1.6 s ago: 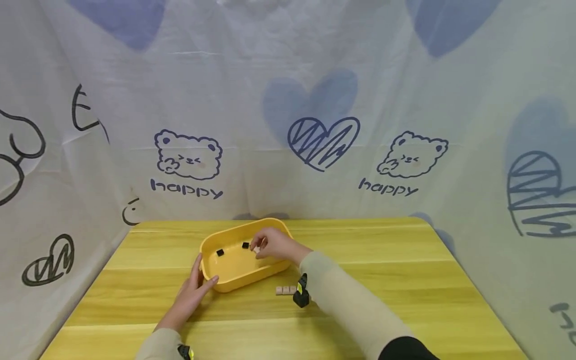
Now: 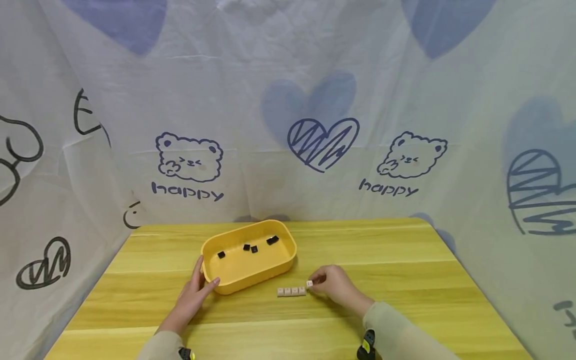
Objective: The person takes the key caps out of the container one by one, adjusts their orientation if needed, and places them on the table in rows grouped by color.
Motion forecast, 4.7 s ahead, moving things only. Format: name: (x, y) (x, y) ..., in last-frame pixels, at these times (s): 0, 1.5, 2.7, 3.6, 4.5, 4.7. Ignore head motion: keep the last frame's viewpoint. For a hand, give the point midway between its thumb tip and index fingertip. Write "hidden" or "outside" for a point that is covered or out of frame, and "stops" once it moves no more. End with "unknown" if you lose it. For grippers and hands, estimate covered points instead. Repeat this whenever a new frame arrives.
right hand: (305, 279) (305, 286) (275, 249) (251, 250) (261, 258) (258, 259)

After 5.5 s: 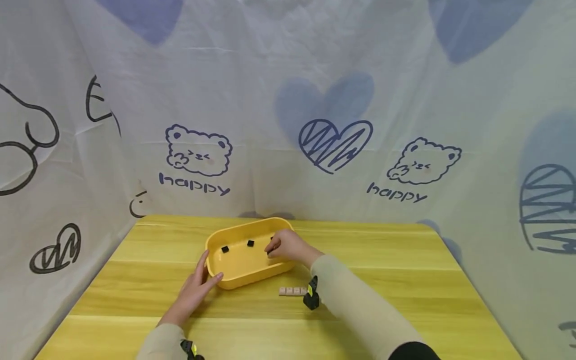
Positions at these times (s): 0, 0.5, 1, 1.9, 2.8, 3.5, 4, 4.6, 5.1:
black key cap: (269, 252) (280, 258) (287, 274) (284, 301) stops
right hand: (266, 250) (276, 252) (284, 269) (281, 297) (278, 296) (280, 292) (279, 264) (270, 244) (265, 241)

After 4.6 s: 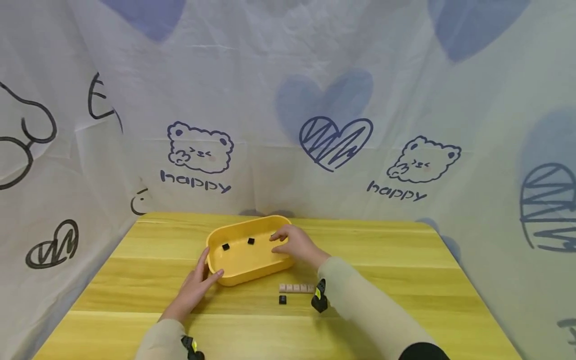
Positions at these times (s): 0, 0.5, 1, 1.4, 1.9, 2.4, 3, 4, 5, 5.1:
black key cap: (274, 236) (274, 236) (273, 238) (271, 246) (268, 252) (277, 245) (290, 246) (293, 286) (291, 297) (291, 297)
right hand: (270, 242) (265, 239) (264, 242) (267, 249) (266, 251) (275, 243) (287, 244) (290, 284) (288, 294) (288, 293)

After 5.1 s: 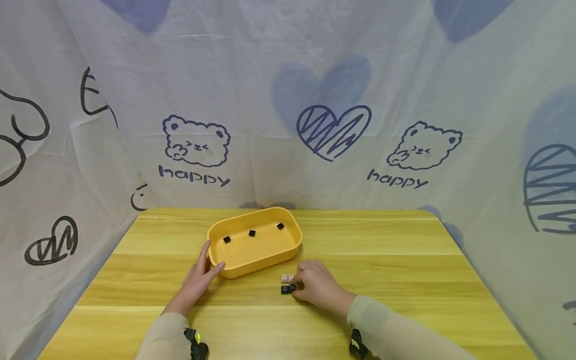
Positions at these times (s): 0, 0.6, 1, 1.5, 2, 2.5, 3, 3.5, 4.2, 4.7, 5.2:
black key cap: (252, 233) (252, 233) (252, 233) (252, 233) (252, 233) (252, 233) (252, 234) (252, 235) (263, 242) (272, 237) (280, 242)
right hand: (289, 284) (289, 286) (289, 286) (285, 272) (273, 248) (260, 236) (251, 238) (249, 240) (263, 242) (270, 237) (276, 240)

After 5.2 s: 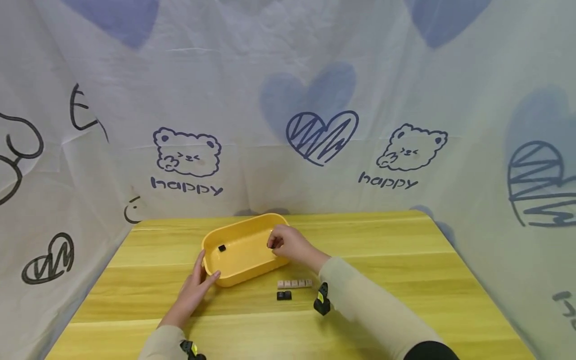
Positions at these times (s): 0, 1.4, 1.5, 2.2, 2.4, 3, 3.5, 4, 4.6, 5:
black key cap: (275, 248) (301, 282) (301, 287) (296, 294) stops
right hand: (270, 246) (298, 281) (297, 284) (294, 289) (295, 290) (294, 288) (290, 280) (265, 257) (233, 250) (226, 250)

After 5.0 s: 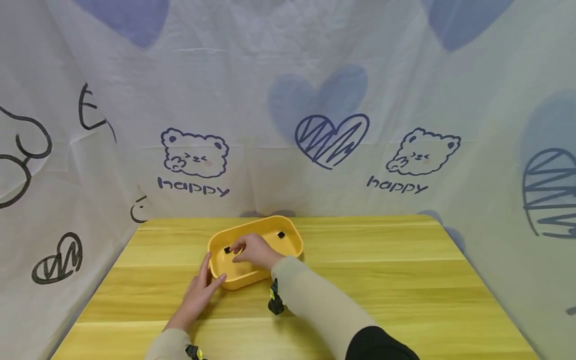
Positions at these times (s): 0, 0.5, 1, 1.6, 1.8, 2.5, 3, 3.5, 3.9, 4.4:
black key cap: (227, 250) (228, 251) (234, 256) (245, 256) (248, 255) (279, 256) (296, 270) (309, 289) (312, 294) (311, 300)
right hand: (233, 253) (226, 255) (230, 260) (245, 257) (246, 253) (273, 252) (290, 267) (304, 283) (307, 290) (308, 296)

